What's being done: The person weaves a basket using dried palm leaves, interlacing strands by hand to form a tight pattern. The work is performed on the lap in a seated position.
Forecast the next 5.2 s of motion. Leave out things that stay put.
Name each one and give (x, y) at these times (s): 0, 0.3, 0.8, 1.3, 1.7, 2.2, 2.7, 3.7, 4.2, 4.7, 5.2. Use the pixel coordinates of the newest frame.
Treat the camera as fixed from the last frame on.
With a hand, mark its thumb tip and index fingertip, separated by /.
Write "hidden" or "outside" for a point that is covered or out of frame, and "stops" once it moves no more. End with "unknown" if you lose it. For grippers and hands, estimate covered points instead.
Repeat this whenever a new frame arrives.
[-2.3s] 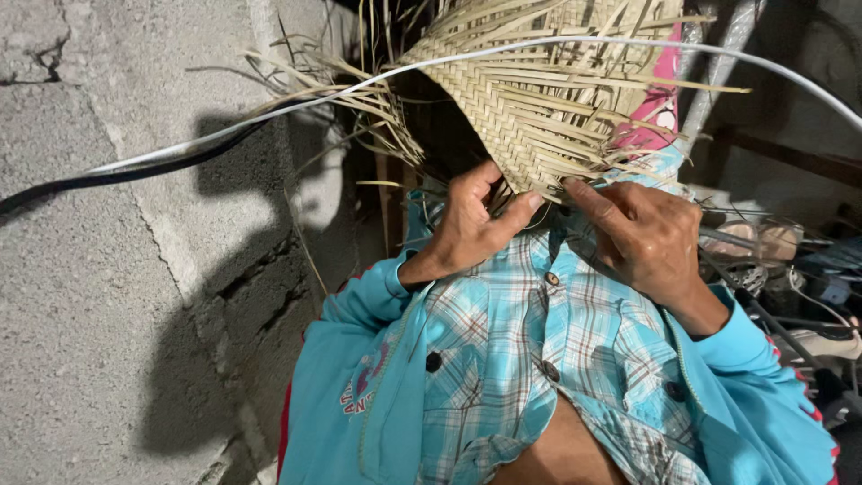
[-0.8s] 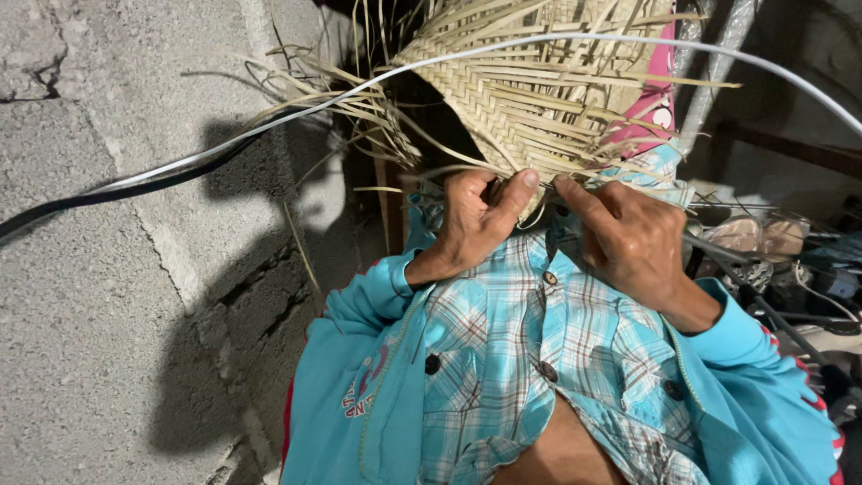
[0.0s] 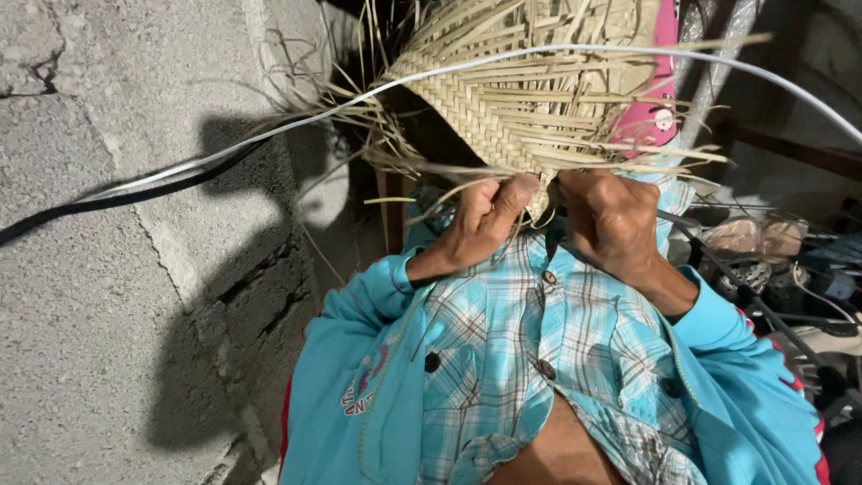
left hand: (530, 186)/(536, 192) (483, 176)/(485, 159) (513, 215)/(514, 210) (514, 191)/(511, 175) (496, 198)/(498, 178) (506, 248)/(521, 230) (524, 190)/(517, 180) (528, 193)/(524, 184) (527, 191)/(523, 182) (526, 189)/(517, 180) (529, 203)/(533, 194)
right hand: (571, 190)/(569, 181) (569, 191)/(575, 180) (567, 204)/(563, 183) (552, 195)/(562, 186) (554, 194)/(563, 187) (555, 193)/(564, 186) (556, 187)/(564, 186) (562, 191)/(565, 187) (561, 190)/(565, 186) (554, 198)/(552, 184) (565, 206)/(555, 177)

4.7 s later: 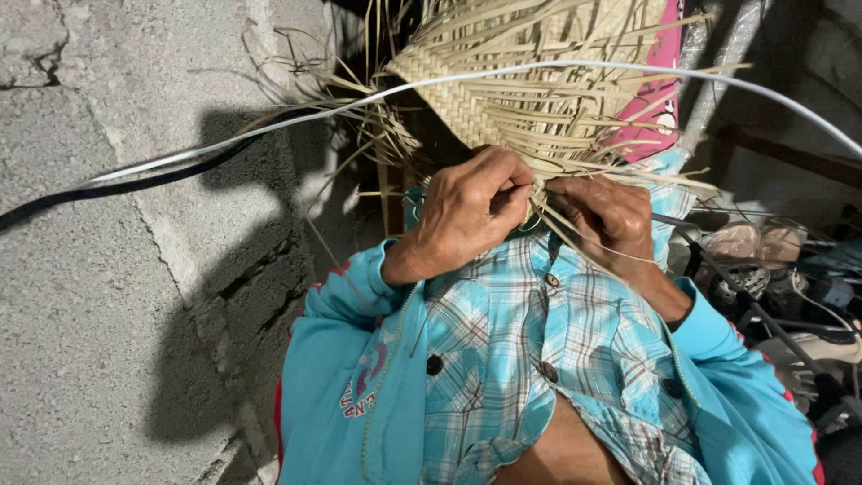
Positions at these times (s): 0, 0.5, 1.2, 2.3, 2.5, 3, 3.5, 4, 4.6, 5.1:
left hand: (530, 191)/(522, 182) (532, 205)/(536, 196) (537, 198)/(546, 188) (530, 184)/(535, 188) (533, 183)/(530, 200) (527, 182)/(524, 198) (521, 189)/(538, 171) (525, 204)/(532, 195) (522, 213)/(518, 203) (519, 192)/(515, 186)
right hand: (557, 201)/(555, 186) (568, 209)/(559, 179) (675, 242)/(678, 217) (592, 231)/(572, 190) (586, 231)/(566, 189) (571, 198)/(570, 190) (571, 203)/(572, 190) (562, 209)/(560, 194) (562, 197)/(567, 191) (560, 195)/(563, 191)

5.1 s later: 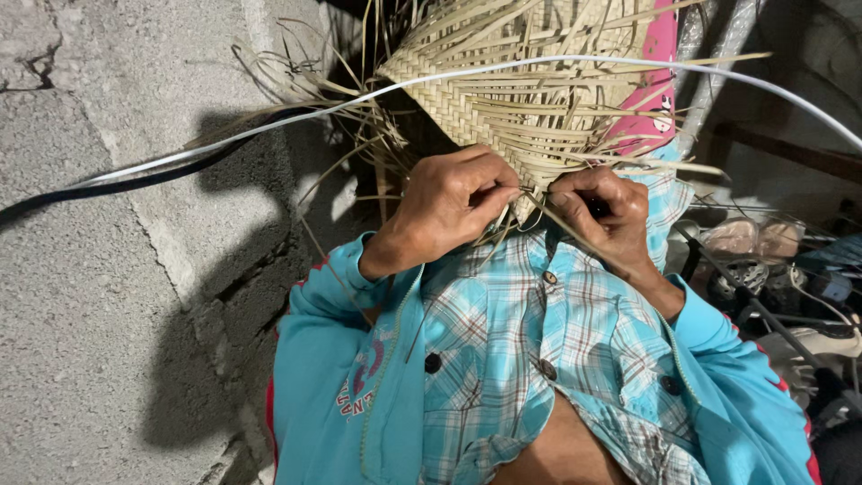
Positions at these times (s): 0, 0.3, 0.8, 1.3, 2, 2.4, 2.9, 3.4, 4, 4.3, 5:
left hand: (516, 191)/(511, 186) (519, 192)/(512, 184) (527, 193)/(519, 172) (536, 220)/(537, 190) (530, 192)/(531, 176) (530, 188)/(535, 186) (532, 180)/(537, 185) (521, 178)/(530, 192) (513, 179)/(533, 155) (531, 196)/(561, 185) (513, 189)/(532, 192)
right hand: (557, 194)/(560, 190) (554, 192)/(560, 189) (566, 201)/(560, 187) (595, 216)/(573, 186) (692, 237)/(682, 214) (598, 237)/(568, 197) (586, 222)/(558, 187) (576, 193)/(562, 179) (564, 195)/(565, 186) (553, 197)/(560, 189) (549, 195)/(554, 189)

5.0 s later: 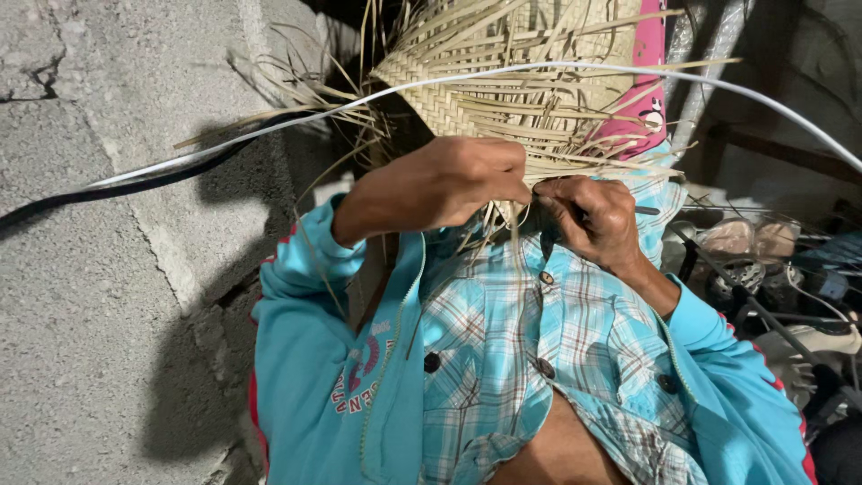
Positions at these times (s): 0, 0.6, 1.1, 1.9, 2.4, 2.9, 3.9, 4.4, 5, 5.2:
partly woven palm-leaf basket: (512, 92) (514, 92) (512, 95) (521, 97) (514, 98) (521, 99) (548, 110) (540, 114) (545, 94) (544, 90)
thin metal weaving tool: (644, 210) hidden hidden hidden hidden hidden hidden hidden hidden (675, 176)
left hand: (507, 193)/(525, 196) (520, 209)/(510, 198) (513, 196)/(512, 187) (485, 184)/(467, 174) (502, 181)/(510, 199) (491, 183)/(494, 190) (526, 143)/(553, 143) (457, 172)/(490, 163) (483, 138)/(491, 100) (477, 148)/(478, 111)
right hand: (543, 198)/(547, 192) (555, 191)/(559, 185) (553, 193)/(560, 190) (584, 215)/(556, 186) (624, 211)/(604, 186) (692, 50)/(676, 56) outside outside (805, 94)/(790, 81) (573, 188)/(569, 169)

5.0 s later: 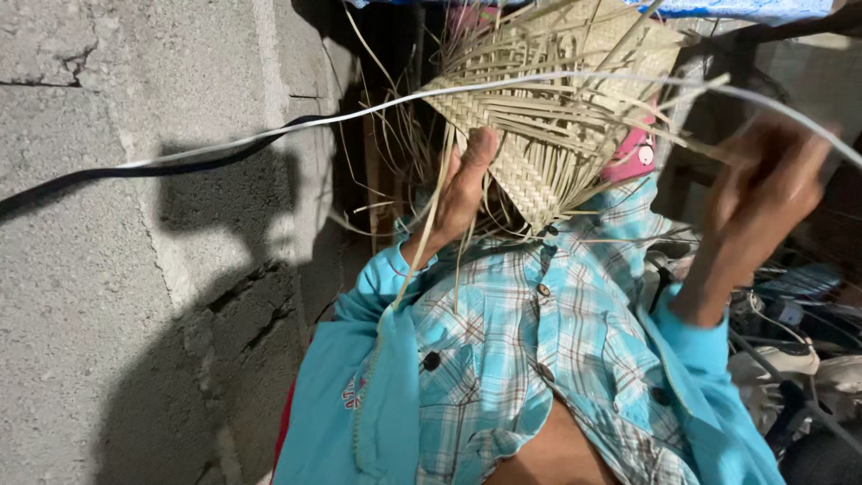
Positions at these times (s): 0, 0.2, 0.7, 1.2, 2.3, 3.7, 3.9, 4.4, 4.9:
partly woven palm-leaf basket: (545, 115) (543, 113) (541, 113) (521, 120) (536, 119) stops
thin metal weaving tool: hidden (665, 185) (679, 216) hidden (676, 213) hidden hidden (710, 210) (713, 216)
left hand: (488, 151)/(495, 119) (479, 163)/(481, 129) (450, 131)/(464, 150) (510, 153)/(499, 187) (543, 162)/(537, 179) (513, 146)/(522, 164) (508, 148)/(506, 176) (525, 156)/(535, 172) (532, 157)/(530, 176)
right hand: (773, 119)/(759, 108) (573, 195)/(571, 176) (580, 196)/(563, 165) (722, 331)/(698, 307) (564, 217)/(561, 208) (669, 228)/(654, 228) (626, 229)/(623, 208) (591, 188)/(569, 164) (578, 200)/(568, 165)

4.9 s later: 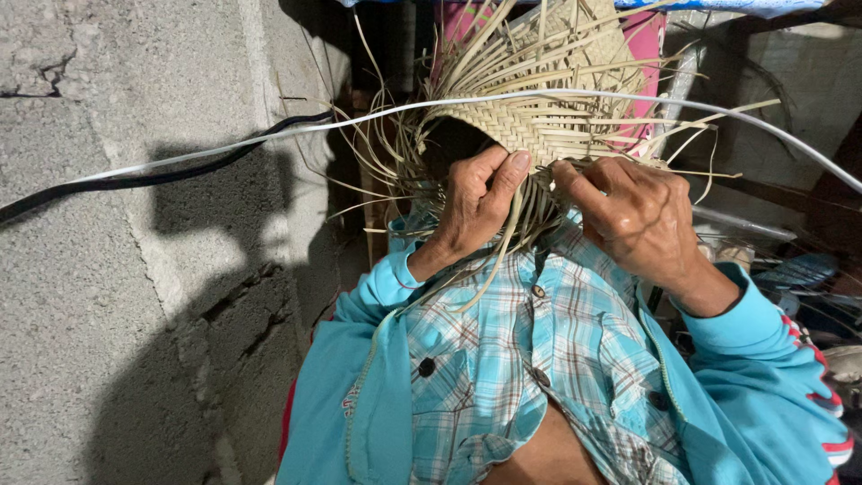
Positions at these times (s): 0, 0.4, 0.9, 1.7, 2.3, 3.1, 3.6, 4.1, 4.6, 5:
partly woven palm-leaf basket: (528, 115) (529, 114) (530, 112) (531, 115) (529, 112) (528, 99) stops
thin metal weaving tool: (711, 216) (706, 224) (707, 220) (678, 189) (667, 185) hidden hidden hidden hidden hidden
left hand: (524, 159)/(523, 177) (526, 159)/(528, 163) (529, 157)/(528, 164) (524, 160)/(535, 162) (516, 155)/(517, 169) (506, 165)/(507, 163) (518, 168)/(515, 165) (509, 170)/(509, 167) (510, 163)/(514, 151) (515, 164)/(515, 157)
right hand: (572, 201)/(561, 166) (562, 185)/(556, 161) (572, 186)/(555, 162) (577, 184)/(555, 161) (557, 187)/(546, 167) (553, 156)/(559, 152) stops

